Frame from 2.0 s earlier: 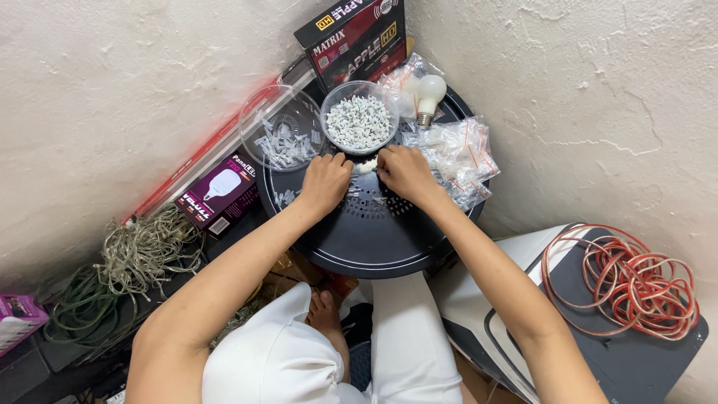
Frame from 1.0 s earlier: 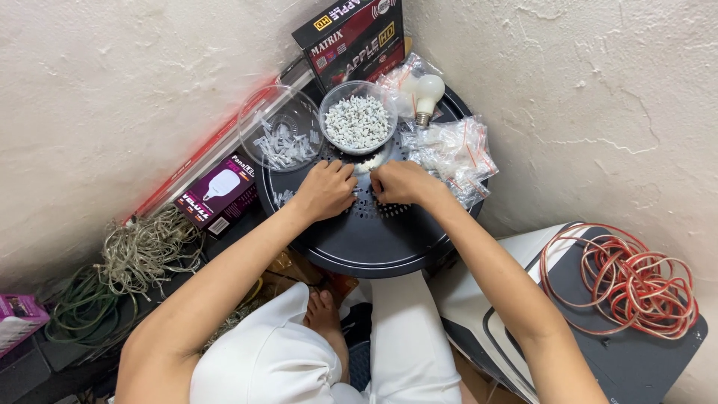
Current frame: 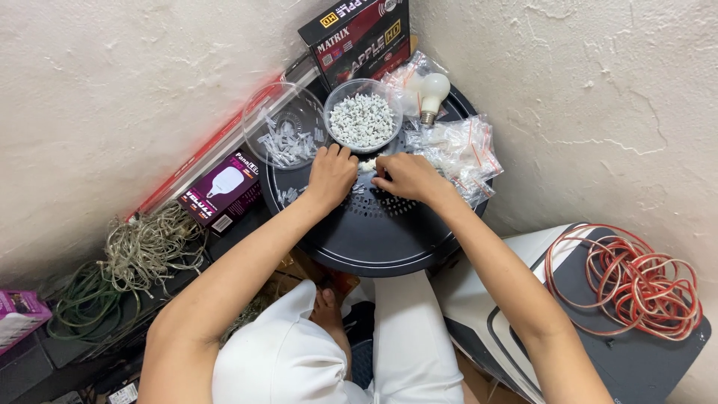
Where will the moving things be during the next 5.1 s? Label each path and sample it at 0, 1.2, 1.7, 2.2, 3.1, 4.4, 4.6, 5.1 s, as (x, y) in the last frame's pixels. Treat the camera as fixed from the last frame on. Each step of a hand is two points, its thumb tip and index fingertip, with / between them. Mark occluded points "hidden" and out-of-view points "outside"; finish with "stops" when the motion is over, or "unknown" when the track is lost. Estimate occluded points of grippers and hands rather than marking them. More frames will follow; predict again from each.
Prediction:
left hand: (352, 169)/(347, 164) (355, 190)/(355, 176) (356, 186)/(351, 179) (353, 186)/(351, 174) (355, 183)/(351, 175) (346, 178)/(347, 162) (327, 165)/(325, 164) (303, 176)/(306, 175)
right hand: (379, 180)/(385, 177) (387, 177)/(387, 177) (387, 176)/(388, 176) (385, 176)/(387, 177) (386, 176)/(386, 177) (385, 177)/(384, 173) (379, 175)/(382, 173) (325, 204)/(327, 200)

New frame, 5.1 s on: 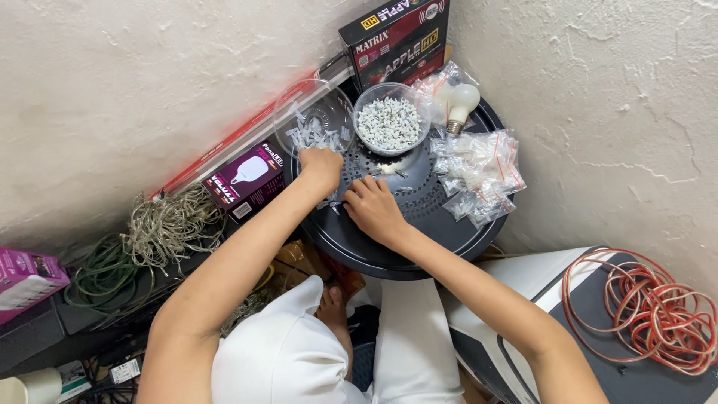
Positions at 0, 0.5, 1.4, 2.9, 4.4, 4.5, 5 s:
small clear zip bag: hidden hidden hidden (453, 86) (408, 146) (409, 147) (413, 163)
left hand: (324, 173)/(327, 172) (325, 174)/(328, 174) (381, 191)/(381, 188) (393, 161)/(391, 164) (394, 135)/(385, 128) (401, 137)/(394, 134) (415, 157)/(405, 162)
right hand: (346, 203)/(349, 199) (342, 201)/(347, 199) (400, 203)/(401, 200) (451, 95)/(456, 94) (422, 154)/(428, 144) (422, 155)/(428, 145) (411, 160)/(422, 147)

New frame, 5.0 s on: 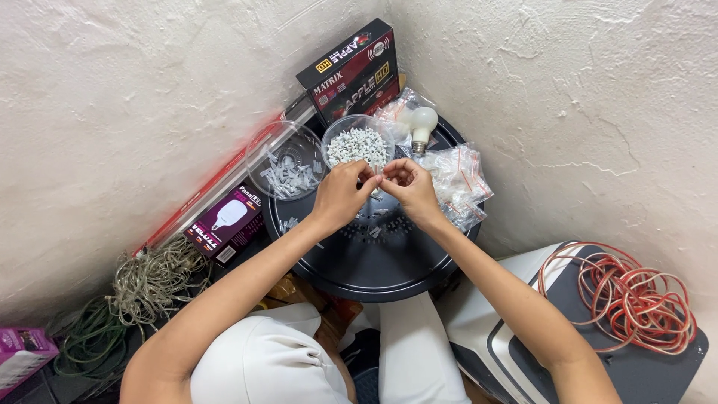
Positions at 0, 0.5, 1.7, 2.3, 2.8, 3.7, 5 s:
small clear zip bag: (377, 185) (374, 186) (370, 188) (364, 161) (364, 165) (368, 182) (344, 188)
left hand: (377, 179)/(369, 186) (371, 179)/(368, 184) (362, 180)/(356, 188) (350, 161)/(337, 152) (352, 163)/(342, 143) (378, 190)/(374, 168) (346, 164)/(357, 166)
right hand: (375, 182)/(384, 169) (371, 187)/(381, 172) (381, 179)/(370, 179) (378, 177)/(373, 166) (380, 174)/(380, 167) (383, 173)/(366, 173) (377, 192)/(381, 189)

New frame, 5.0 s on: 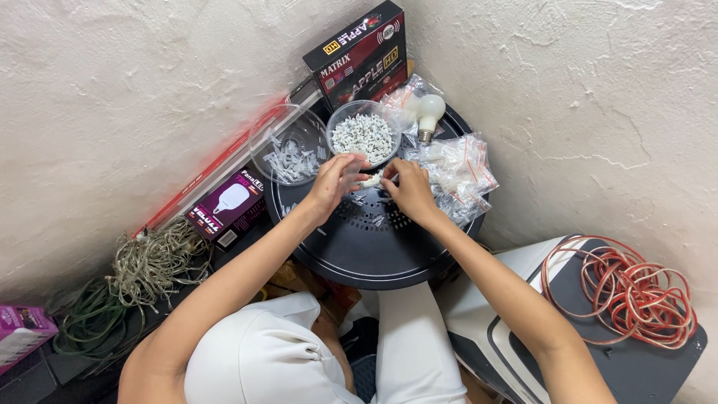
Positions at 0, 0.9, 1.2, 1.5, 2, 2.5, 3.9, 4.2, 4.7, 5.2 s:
left hand: (352, 153)/(363, 155) (355, 157)/(370, 160) (361, 159)/(374, 159) (364, 162)/(373, 165) (364, 162)/(375, 164) (350, 153)/(367, 155) stops
right hand: (382, 183)/(386, 180) (384, 187)/(383, 182) (383, 190)/(385, 185) (386, 161)/(382, 160) (385, 161)/(383, 153) (373, 189)/(369, 184) (368, 200)/(361, 194) (371, 197)/(363, 191) (367, 200)/(361, 192) (371, 195)/(365, 188)

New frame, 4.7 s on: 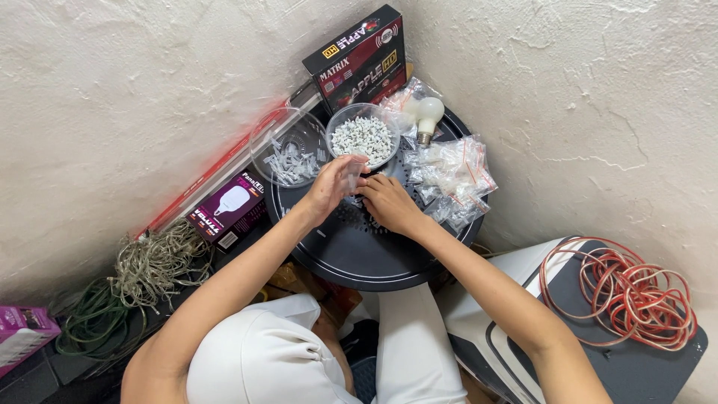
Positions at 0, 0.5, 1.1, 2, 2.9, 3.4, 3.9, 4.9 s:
left hand: (349, 154)/(365, 157) (348, 155)/(365, 157) (347, 156)/(362, 158) (354, 162)/(369, 164) (349, 155)/(364, 160) (359, 165)/(363, 169) (358, 166)/(362, 169) (368, 175)/(371, 171)
right hand: (366, 201)/(360, 193) (370, 196)/(364, 190) (376, 183)/(374, 176) (386, 161)/(380, 152) (368, 193)/(369, 188) (384, 158)/(388, 147) (386, 197)/(386, 189) (376, 165)/(374, 164)

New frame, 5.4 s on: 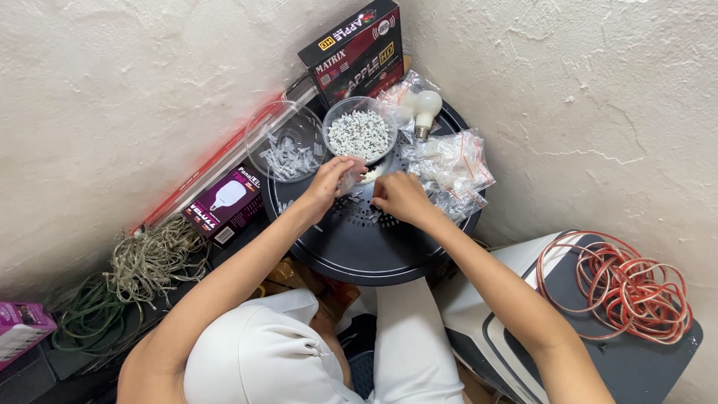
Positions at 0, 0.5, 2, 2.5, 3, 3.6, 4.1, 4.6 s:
left hand: (351, 160)/(357, 161) (353, 161)/(358, 163) (353, 163)/(357, 164) (364, 171)/(369, 166) (346, 158)/(355, 156) (351, 154)/(358, 152) (369, 163)/(374, 157) (349, 153)/(366, 150)
right hand: (377, 202)/(378, 200) (377, 183)/(374, 177) (371, 180)/(372, 176) (381, 162)/(372, 159) (353, 209)/(355, 203) (381, 159)/(377, 157) (381, 158)/(376, 158) (377, 217)/(373, 208)

